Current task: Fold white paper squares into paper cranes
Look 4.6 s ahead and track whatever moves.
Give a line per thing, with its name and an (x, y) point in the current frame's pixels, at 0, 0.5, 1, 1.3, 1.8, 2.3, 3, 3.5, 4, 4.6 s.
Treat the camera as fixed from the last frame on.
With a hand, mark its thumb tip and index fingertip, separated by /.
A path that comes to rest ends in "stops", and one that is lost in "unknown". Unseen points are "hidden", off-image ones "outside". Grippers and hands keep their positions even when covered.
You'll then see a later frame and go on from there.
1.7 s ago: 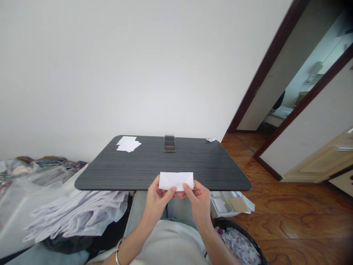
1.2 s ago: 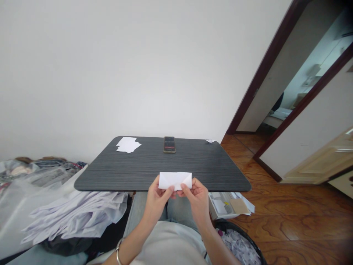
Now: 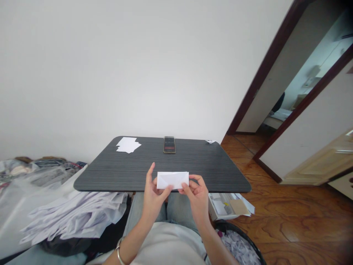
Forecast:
left hand: (172, 184)/(155, 164) (170, 183)/(161, 166) (173, 183)/(158, 165) (173, 183)/(159, 165) (175, 184)/(164, 167) (174, 185)/(165, 167) (174, 185)/(165, 168) (173, 186)/(164, 167) (173, 186)/(161, 166) (169, 183)/(157, 164)
right hand: (183, 182)/(189, 178) (182, 183)/(186, 177) (181, 184)/(182, 180) (181, 184)/(182, 181) (182, 183)/(182, 184) (182, 184)/(183, 187) (181, 185)/(180, 186) (173, 190)/(173, 191) (172, 191)/(172, 190) (180, 188)/(182, 191)

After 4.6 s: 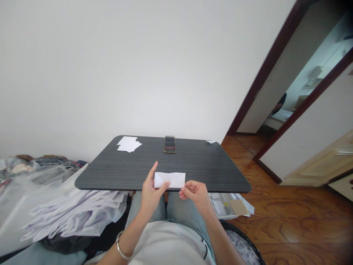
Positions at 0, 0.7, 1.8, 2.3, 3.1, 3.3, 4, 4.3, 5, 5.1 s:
white origami paper square: (170, 180) (174, 182) (178, 179) (173, 184) (171, 184) (171, 184) (174, 180) (174, 181) (169, 177) (171, 178)
left hand: (170, 181)/(157, 163) (173, 184)/(163, 166) (166, 185)/(157, 167) (173, 186)/(171, 174) (173, 184)/(168, 175) (172, 183)/(167, 174) (174, 188)/(170, 174) (174, 188)/(169, 173) (170, 185)/(164, 171) (172, 186)/(166, 171)
right hand: (180, 187)/(182, 190) (176, 185)/(175, 187) (180, 182)/(180, 189) (175, 187)/(176, 192) (182, 181)/(175, 192) (176, 187)/(174, 194) (174, 187)/(174, 193) (175, 188)/(176, 195) (184, 182)/(184, 186) (182, 182)/(180, 187)

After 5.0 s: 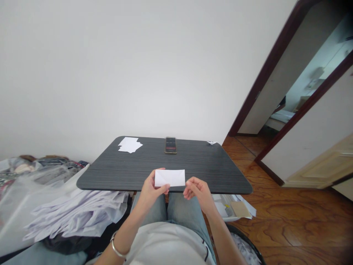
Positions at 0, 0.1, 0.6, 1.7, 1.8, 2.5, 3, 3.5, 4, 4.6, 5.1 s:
white origami paper square: (170, 177) (172, 179) (178, 176) (177, 177) (179, 175) (168, 185) (171, 187) (172, 185) (170, 184) (172, 179) (172, 181)
left hand: (172, 185)/(166, 171) (173, 186)/(167, 172) (167, 183)/(160, 171) (164, 183)/(163, 187) (160, 179)/(161, 182) (172, 188)/(172, 185) (168, 181)/(169, 183) (165, 181)/(165, 183) (161, 180)/(164, 180) (168, 183)/(166, 171) (167, 183)/(167, 177)
right hand: (186, 182)/(185, 187) (183, 183)/(181, 187) (185, 181)/(184, 188) (185, 181)/(184, 188) (186, 181)/(184, 187) (182, 183)/(180, 188) (178, 185)/(176, 189) (181, 182)/(180, 188) (186, 181)/(180, 180) (181, 184)/(183, 173) (179, 186)/(178, 175)

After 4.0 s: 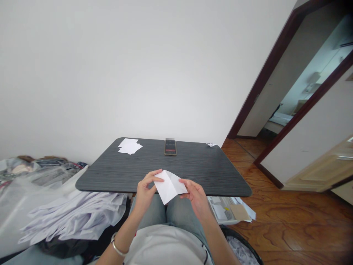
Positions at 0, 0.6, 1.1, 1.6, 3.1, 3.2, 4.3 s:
white origami paper square: (170, 186) (172, 180) (172, 183) (172, 186) (173, 196) (172, 195) (176, 197)
left hand: (161, 182)/(164, 181) (168, 185)/(166, 173) (167, 185)/(167, 178) (169, 189)/(170, 185) (174, 187)/(172, 190) (174, 188)/(172, 192) (176, 193)/(171, 203)
right hand: (186, 183)/(180, 182) (181, 187)/(183, 175) (179, 188)/(178, 177) (177, 189)/(175, 196) (176, 189)/(177, 195) (175, 189)/(177, 195) (177, 187)/(179, 194)

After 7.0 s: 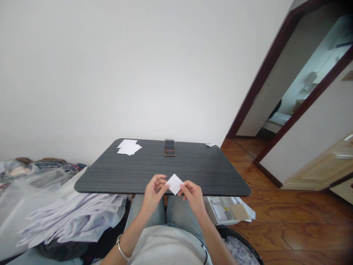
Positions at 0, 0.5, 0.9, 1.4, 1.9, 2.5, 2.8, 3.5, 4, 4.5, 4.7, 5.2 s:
white origami paper square: (175, 184) (175, 191) (174, 194) (173, 195) (174, 196) (173, 195) (173, 195) (173, 195) (172, 189) stops
left hand: (170, 185)/(167, 180) (173, 191)/(174, 187) (173, 190)/(175, 189) (173, 192)/(177, 191) (173, 193)/(177, 193) (172, 192)/(176, 193) (172, 193)/(177, 193) (173, 191)/(178, 195) (169, 182)/(167, 189) stops
right hand: (180, 185)/(179, 191) (179, 187)/(179, 186) (178, 190)/(180, 191) (178, 191)/(180, 192) (179, 192)/(180, 193) (178, 189)/(178, 195) (178, 189)/(178, 196) (178, 190)/(178, 198) (179, 187)/(179, 195) stops

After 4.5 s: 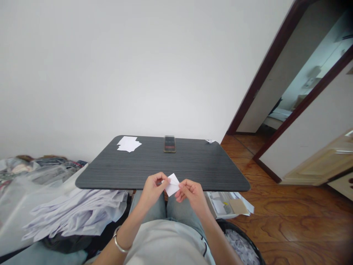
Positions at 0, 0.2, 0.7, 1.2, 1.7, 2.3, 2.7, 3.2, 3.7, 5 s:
left hand: (172, 179)/(168, 186) (171, 179)/(168, 184) (171, 179)/(168, 184) (173, 180)/(170, 185) (176, 181)/(173, 184) (178, 181)/(172, 181) (179, 181)/(169, 174) (180, 181)/(170, 173) (179, 181)/(170, 172) (177, 179)/(173, 184)

